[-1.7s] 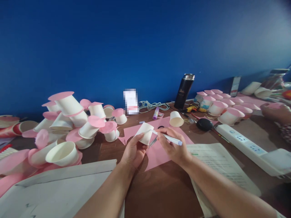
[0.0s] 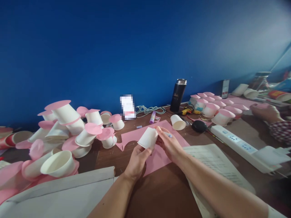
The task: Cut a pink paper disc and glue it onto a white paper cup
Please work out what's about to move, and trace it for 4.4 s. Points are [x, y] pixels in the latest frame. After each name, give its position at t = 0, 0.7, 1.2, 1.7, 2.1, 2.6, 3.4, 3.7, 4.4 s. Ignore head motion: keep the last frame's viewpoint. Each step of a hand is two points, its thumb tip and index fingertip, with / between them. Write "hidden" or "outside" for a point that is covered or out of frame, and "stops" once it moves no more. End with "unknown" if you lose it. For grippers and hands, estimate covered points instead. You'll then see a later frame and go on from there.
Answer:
white paper cup: [148, 139] [151, 140] [152, 140] [152, 140] [150, 141] [143, 135] stops
white and lavender marker pen: [166, 133] [166, 134] [166, 133] [166, 133] [163, 134] [166, 138] [163, 144] stops
left hand: [154, 147]/[154, 144] [159, 151]/[157, 145] [159, 152]/[158, 145] [158, 155]/[159, 143] [156, 152]/[157, 140] [148, 141]/[147, 143] [151, 143]/[152, 139] [152, 143]/[153, 140] [153, 144]/[152, 142]
right hand: [158, 129]/[154, 128] [157, 132]/[154, 127] [157, 131]/[154, 128] [157, 131]/[156, 128] [156, 132]/[155, 130] [160, 135]/[156, 129] [153, 143]/[150, 142] stops

